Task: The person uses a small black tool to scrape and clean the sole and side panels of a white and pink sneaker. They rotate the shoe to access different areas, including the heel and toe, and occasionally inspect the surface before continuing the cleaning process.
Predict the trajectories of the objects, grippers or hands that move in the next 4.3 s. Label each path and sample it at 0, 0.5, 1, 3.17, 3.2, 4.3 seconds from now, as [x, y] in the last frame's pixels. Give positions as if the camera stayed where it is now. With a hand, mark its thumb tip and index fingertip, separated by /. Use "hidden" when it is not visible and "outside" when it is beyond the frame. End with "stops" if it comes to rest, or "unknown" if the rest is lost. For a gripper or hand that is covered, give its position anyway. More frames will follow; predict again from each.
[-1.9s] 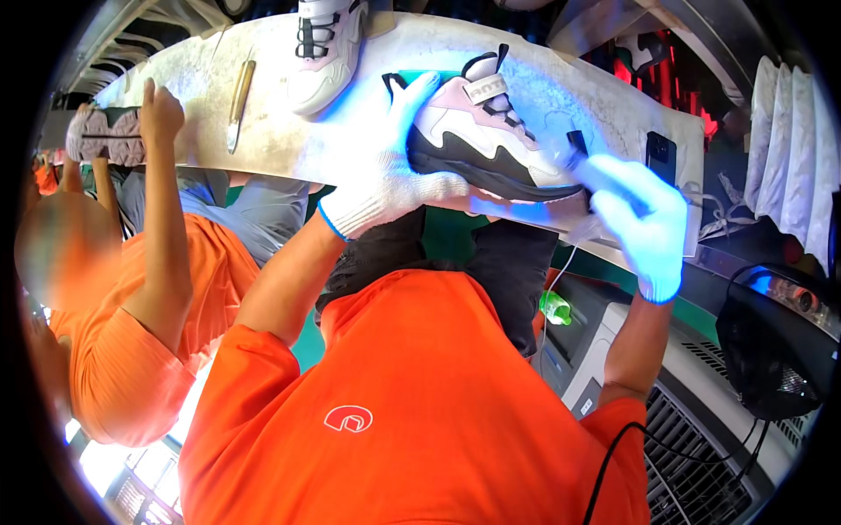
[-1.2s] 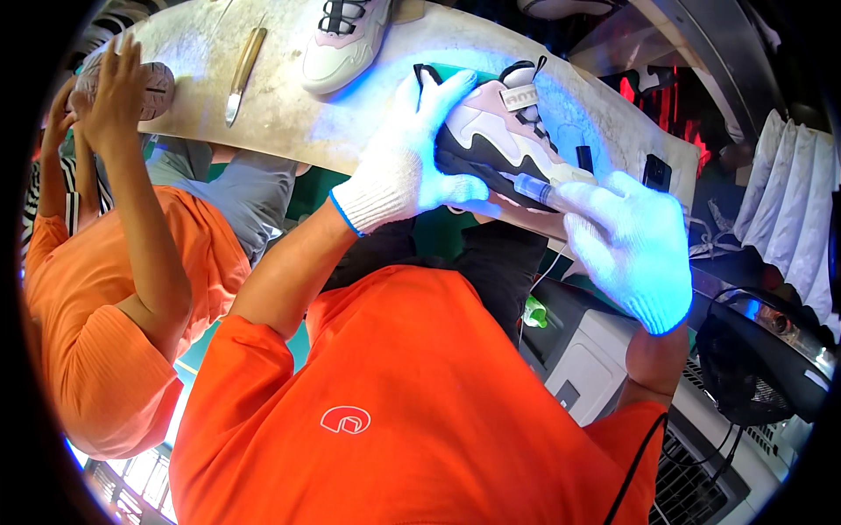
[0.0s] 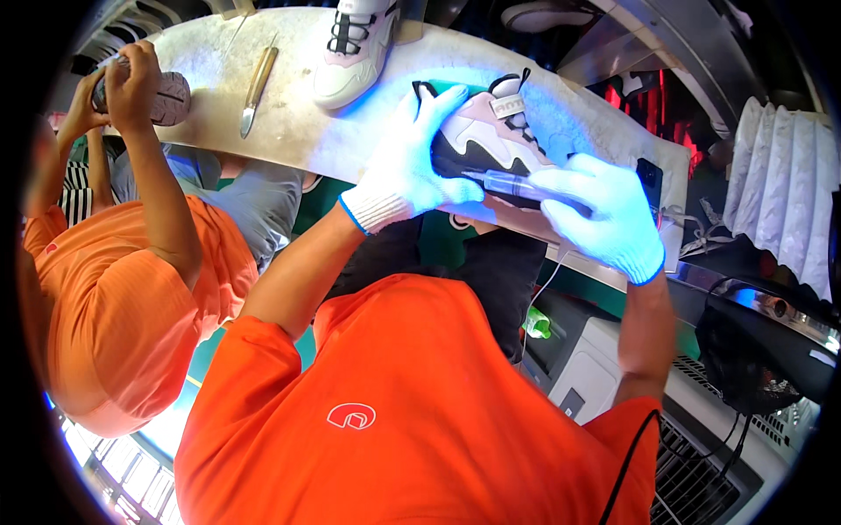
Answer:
white and pink sneaker with dark sole: [486, 142] [500, 146] [497, 139] [485, 145] [485, 145] [469, 137]
black-handled scraping tool: [575, 171] [575, 171] hidden [549, 172] [549, 174] [515, 161]
clear plastic syringe: [513, 185] [613, 218] hidden hidden hidden [616, 210]
right hand: [556, 205]/[539, 180] [610, 212]/[629, 197] [560, 187]/[573, 187] [651, 153]/[600, 147] [654, 158]/[602, 149] [608, 125]/[554, 137]

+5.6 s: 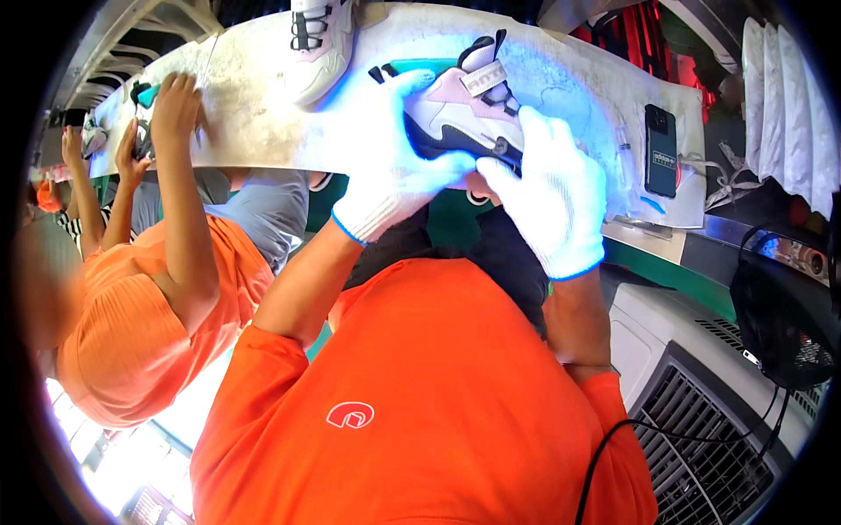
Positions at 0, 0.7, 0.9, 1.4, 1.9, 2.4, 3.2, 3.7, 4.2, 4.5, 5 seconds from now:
white and pink sneaker with dark sole: [470, 115] [474, 98] [464, 101] [458, 104] [440, 92] [477, 126] [470, 134] [465, 152] [453, 144] [453, 142] [465, 147]
black-handled scraping tool: hidden [602, 125] [577, 168] [587, 170] [586, 173] [569, 126] [583, 117] [564, 154] [549, 153] [549, 143] [575, 133]
left hand: [461, 159]/[417, 80] [431, 94]/[424, 57] [387, 78]/[384, 56] [573, 269]/[592, 248] [560, 138]/[564, 119] [429, 200]/[420, 131] [451, 189]/[445, 84] [457, 202]/[490, 103] [486, 188]/[502, 89] [485, 190]/[512, 114] [482, 195]/[512, 122]
right hand: [491, 166]/[527, 113] [588, 81]/[593, 67] [573, 129]/[570, 125] [591, 134]/[583, 131] [593, 141]/[586, 133] [536, 86]/[530, 86] [630, 66]/[598, 72] [648, 122]/[594, 111] [619, 104]/[573, 116] [606, 78]/[561, 109] [573, 131]/[604, 112]

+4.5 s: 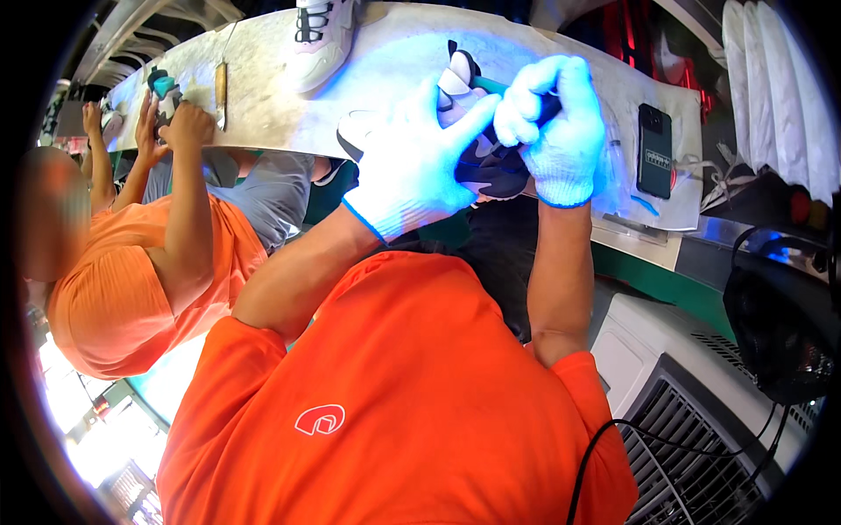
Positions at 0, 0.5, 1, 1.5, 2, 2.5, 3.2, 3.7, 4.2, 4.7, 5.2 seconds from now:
white and pink sneaker with dark sole: [447, 134] [457, 139] [449, 149] [440, 154] [433, 148] [449, 127] [441, 155] [433, 145] [425, 139] [434, 116] [449, 122]
black-handled scraping tool: [526, 126] [570, 131] [583, 158] [583, 158] [583, 158] [562, 146] [530, 156] [523, 159] [502, 143] [511, 124] [515, 127]
left hand: [471, 179]/[495, 102] [469, 183]/[495, 110] [462, 191]/[488, 130] [455, 194]/[473, 140] [452, 198]/[459, 129] [466, 182]/[461, 68] [468, 188]/[473, 97] [465, 179]/[471, 83] [461, 176]/[469, 101] [367, 151]/[340, 82] [459, 155]/[428, 91]
right hand: [582, 62]/[537, 92] [566, 129]/[599, 110] [472, 193]/[494, 149] [486, 203]/[491, 154] [495, 191]/[486, 152] [544, 146]/[562, 131] [522, 101]/[514, 122] [538, 105]/[519, 119] [472, 125]/[491, 130] [507, 59]/[507, 58] [506, 67]/[511, 65]

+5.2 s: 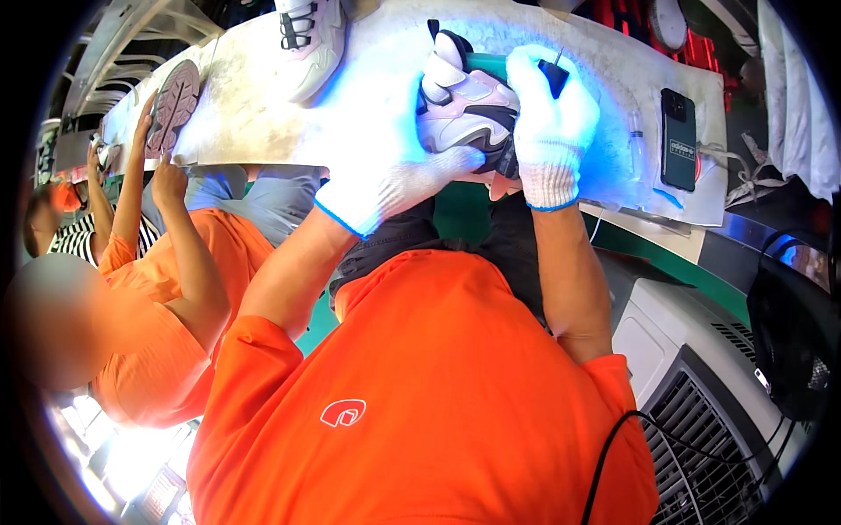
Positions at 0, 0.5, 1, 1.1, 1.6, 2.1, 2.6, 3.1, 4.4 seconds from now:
white and pink sneaker with dark sole: [460, 115] [456, 133] [447, 148] [454, 148] [441, 174] [440, 166] [450, 106] [432, 108] [439, 86]
black-handled scraping tool: [532, 125] [548, 172] [532, 160] [537, 154] [522, 156] [518, 149] [517, 135] hidden hidden
left hand: [473, 157]/[433, 87] [457, 184]/[444, 95] [448, 196]/[444, 109] [451, 186]/[449, 111] [425, 203]/[432, 183] [441, 198]/[446, 165] [458, 259]/[406, 125] [401, 114]/[413, 90] [428, 126]/[385, 50]
right hand: [518, 57]/[523, 54] [575, 117]/[557, 136] [514, 103]/[499, 119] [512, 100]/[493, 114] [476, 118]/[477, 137] [460, 105]/[454, 125] [490, 105]/[488, 113] [446, 80]/[470, 40] [439, 51]/[469, 45]

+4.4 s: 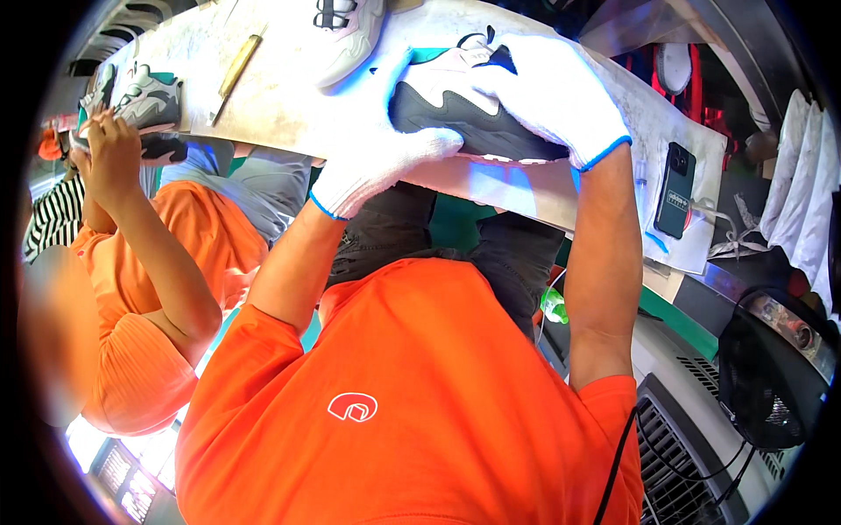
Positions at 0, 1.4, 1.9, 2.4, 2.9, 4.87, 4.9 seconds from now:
white and pink sneaker with dark sole: [470, 105] [467, 114] [467, 116] [470, 121] [465, 120] [496, 134] [498, 135]
black-handled scraping tool: hidden [531, 123] [518, 131] [534, 144] [531, 138] [618, 146] [618, 146]
left hand: [455, 145]/[423, 55] [455, 159]/[431, 67] [456, 162]/[431, 72] [456, 170]/[430, 79] [452, 169]/[429, 79] [450, 63]/[438, 41] [445, 57]/[430, 33]
right hand: [480, 70]/[505, 69] [660, 86]/[589, 82] [661, 93]/[585, 104] [648, 97]/[607, 111] [635, 82]/[585, 99] [617, 185]/[635, 172] [617, 186]/[634, 173]

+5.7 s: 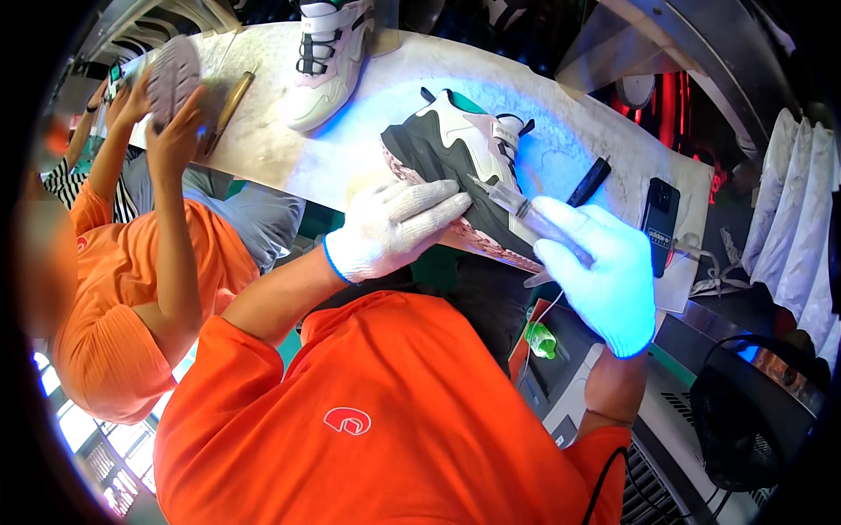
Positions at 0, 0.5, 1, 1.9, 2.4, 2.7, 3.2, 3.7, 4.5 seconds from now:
white and pink sneaker with dark sole: [467, 171] [460, 169] [462, 169] [478, 175] [481, 178] [480, 176] [478, 178] [475, 173] [635, 200]
clear plastic syringe: [523, 210] [507, 209] [497, 200] [507, 189] [510, 191] [498, 190] [505, 189] [613, 212] hidden
left hand: [440, 227]/[465, 200] [445, 234]/[463, 208] [446, 234]/[465, 208] [437, 186]/[442, 162] [441, 186]/[437, 168] [444, 186]/[436, 169] [436, 185]/[432, 170] [426, 124]/[423, 90] [421, 127]/[431, 103]
right hand: [550, 243]/[543, 200] [537, 247]/[528, 210] [533, 234]/[516, 197] [546, 210]/[527, 186] [552, 214]/[534, 192] [543, 211]/[529, 188] [544, 213]/[526, 189] [607, 224]/[622, 209] [634, 258]/[641, 243]

